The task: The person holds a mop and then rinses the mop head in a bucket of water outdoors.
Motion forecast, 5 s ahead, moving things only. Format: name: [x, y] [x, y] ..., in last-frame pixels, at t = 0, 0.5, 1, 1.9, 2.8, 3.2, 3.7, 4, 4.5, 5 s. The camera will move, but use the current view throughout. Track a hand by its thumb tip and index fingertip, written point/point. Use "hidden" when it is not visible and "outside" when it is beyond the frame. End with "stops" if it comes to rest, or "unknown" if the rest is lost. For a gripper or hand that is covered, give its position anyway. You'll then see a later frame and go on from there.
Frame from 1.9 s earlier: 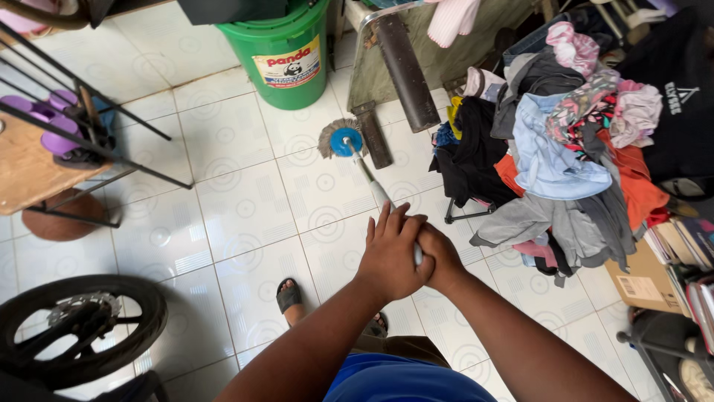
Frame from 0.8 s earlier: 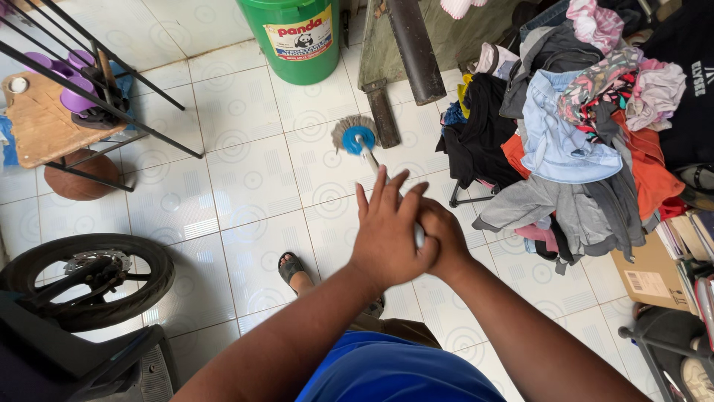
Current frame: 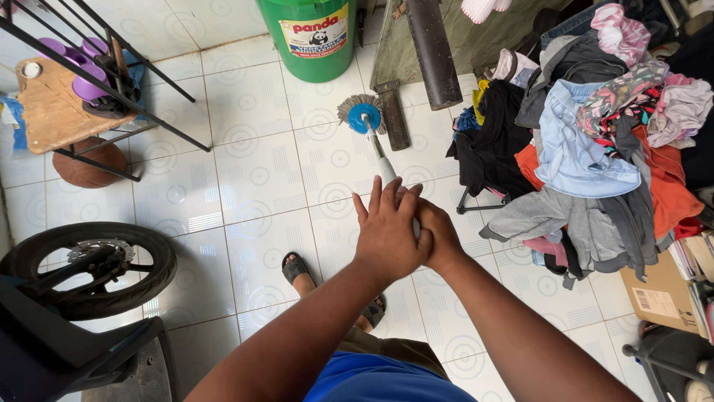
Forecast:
mop with round blue head and grey handle: [382, 160] [373, 153] [364, 115] [338, 95] [362, 134] [388, 190] [413, 257] [413, 232] [419, 249] [429, 233]
left hand: [425, 232]/[417, 183] [422, 224]/[420, 178] [401, 186]/[392, 143] [359, 175]/[381, 137] [389, 220]/[405, 181] [426, 287]/[454, 242] [455, 362]/[486, 316] [439, 320]/[430, 257] [432, 337]/[450, 281] [433, 321]/[447, 272]
right hand: [392, 225]/[396, 201] [389, 219]/[393, 198] [373, 184]/[380, 161] [337, 176]/[343, 162] [362, 210]/[368, 199] [398, 269]/[406, 253] [420, 335]/[427, 306] [410, 300]/[420, 283] [407, 312]/[418, 295] [410, 301]/[421, 285]

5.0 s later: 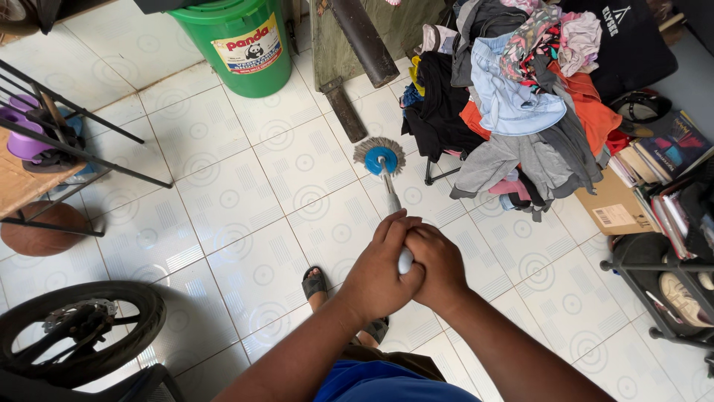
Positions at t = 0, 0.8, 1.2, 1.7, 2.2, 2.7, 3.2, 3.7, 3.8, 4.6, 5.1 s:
mop with round blue head and grey handle: [392, 193] [392, 128] [384, 116] [373, 97] [383, 80] [397, 71] [403, 73] [421, 66] [419, 71] [436, 81] [420, 75]
left hand: [415, 268]/[416, 221] [411, 204]/[420, 164] [391, 178]/[401, 153] [393, 154]/[398, 129] [411, 135]/[409, 114] [429, 128]/[423, 107] [439, 128]/[436, 96] [454, 124]/[456, 88] [449, 129]/[451, 93] [479, 139]/[475, 99] [449, 145]/[444, 108]
right hand: [394, 261]/[399, 243] [386, 201]/[396, 178] [378, 180]/[384, 162] [374, 165]/[382, 146] [391, 149]/[397, 130] [409, 140]/[411, 126] [418, 142]/[419, 125] [430, 131]/[435, 105] [427, 136]/[432, 113] [450, 137]/[456, 116] [434, 143]/[433, 124]

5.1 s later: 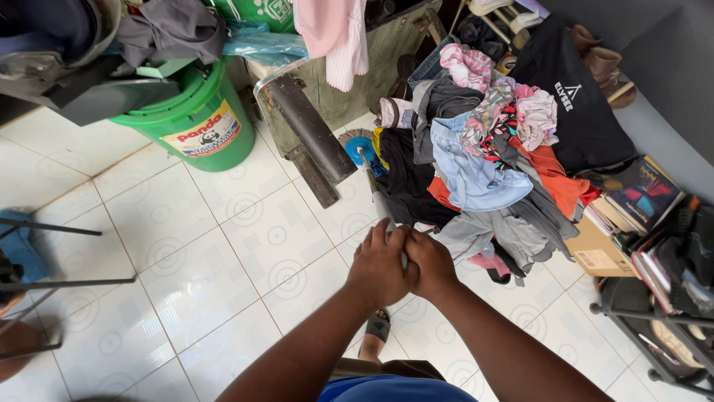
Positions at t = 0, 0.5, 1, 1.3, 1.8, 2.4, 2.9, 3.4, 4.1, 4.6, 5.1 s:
mop with round blue head and grey handle: [375, 190] [347, 230] [342, 238] [324, 258] [341, 256] [335, 277] [358, 251] [331, 273] [341, 263] [344, 258] [325, 270]
left hand: [413, 266]/[404, 223] [389, 311]/[404, 253] [351, 321]/[358, 277] [338, 353]/[361, 305] [341, 345]/[356, 306] [343, 379]/[368, 338] [353, 337]/[359, 288] [339, 363]/[367, 341] [347, 352]/[364, 311] [340, 355]/[363, 321] [341, 365]/[362, 327]
right hand: [398, 258]/[394, 238] [354, 311]/[358, 271] [327, 312]/[327, 288] [302, 344]/[302, 310] [318, 332]/[321, 308] [308, 357]/[314, 330] [337, 321]/[344, 301] [320, 354]/[326, 327] [334, 347]/[340, 327] [334, 341]/[340, 330] [329, 357]/[336, 340]

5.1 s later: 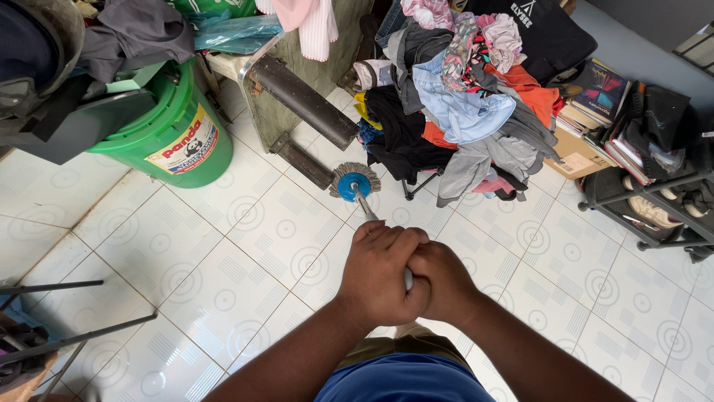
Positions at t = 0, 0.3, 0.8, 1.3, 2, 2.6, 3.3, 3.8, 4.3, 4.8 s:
mop with round blue head and grey handle: [367, 211] [368, 206] [371, 172] [371, 144] [368, 133] [364, 104] [365, 93] [362, 86] [360, 87] [366, 94]
left hand: [412, 283]/[421, 246] [405, 278]/[416, 243] [403, 238]/[413, 204] [414, 196]/[419, 165] [416, 195]/[424, 166] [410, 162]/[418, 127] [414, 138]/[415, 108] [405, 131]/[407, 100] [405, 130]/[405, 102] [417, 136]/[417, 108]
right hand: [391, 289]/[393, 273] [386, 286]/[388, 269] [383, 241]/[381, 224] [389, 212]/[390, 192] [390, 206]/[390, 192] [392, 168]/[389, 155] [396, 154]/[396, 145] [388, 149]/[391, 142] [386, 145]/[386, 137] [396, 153]/[398, 143]

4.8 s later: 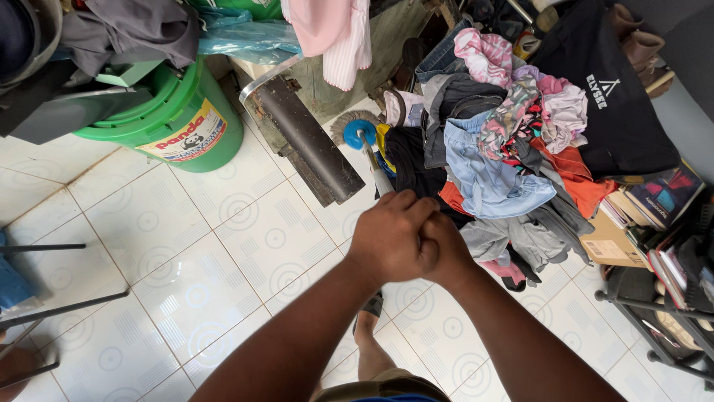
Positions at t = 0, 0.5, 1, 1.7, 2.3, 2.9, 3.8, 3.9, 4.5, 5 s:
mop with round blue head and grey handle: [377, 171] [370, 172] [365, 170] [366, 189] [367, 224] [342, 275] [326, 301] [328, 294] [338, 284] [339, 292]
left hand: [423, 244]/[432, 209] [414, 246]/[424, 208] [404, 247]/[415, 211] [412, 267]/[423, 228] [420, 307]/[430, 262] [389, 368]/[403, 324] [352, 401]/[374, 359] [351, 386]/[372, 347] [361, 384]/[383, 343] [364, 395]/[385, 353]
right hand: [397, 242]/[403, 230] [393, 247]/[399, 235] [386, 244]/[389, 231] [388, 263]/[395, 251] [394, 300]/[397, 286] [370, 355]/[377, 340] [333, 386]/[340, 365] [335, 373]/[343, 353] [338, 378]/[347, 358] [343, 382]/[349, 361]

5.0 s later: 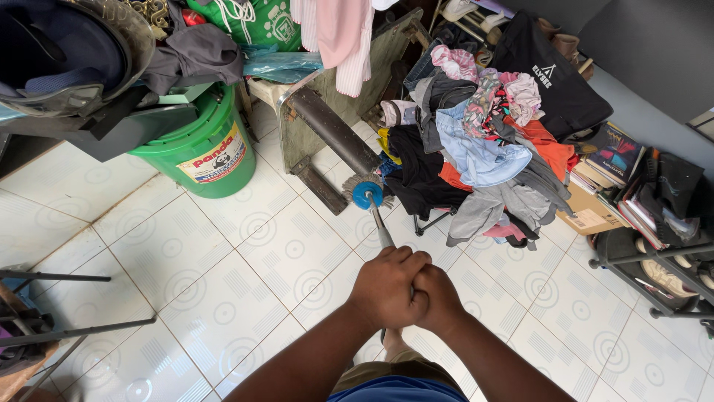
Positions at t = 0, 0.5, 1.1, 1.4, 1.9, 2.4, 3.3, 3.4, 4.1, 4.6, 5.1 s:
mop with round blue head and grey handle: [380, 227] [381, 232] [385, 225] [387, 224] [394, 211] [387, 221] [398, 213] [398, 212] [393, 191] [393, 171] [399, 160]
left hand: [413, 297]/[424, 264] [416, 298]/[427, 263] [406, 299]/[418, 266] [418, 286]/[424, 240] [426, 271]/[403, 211] [429, 291]/[430, 240] [429, 281]/[431, 235] [426, 277]/[421, 230] [439, 243]/[435, 202] [449, 214]/[446, 183] [443, 215]/[431, 183]
right hand: [391, 303]/[393, 287] [394, 304]/[400, 291] [388, 301]/[390, 287] [394, 286]/[398, 260] [399, 273]/[404, 240] [404, 289]/[406, 261] [406, 282]/[414, 263] [403, 278]/[410, 258] [415, 248]/[413, 225] [423, 229]/[420, 204] [419, 218]/[418, 197]

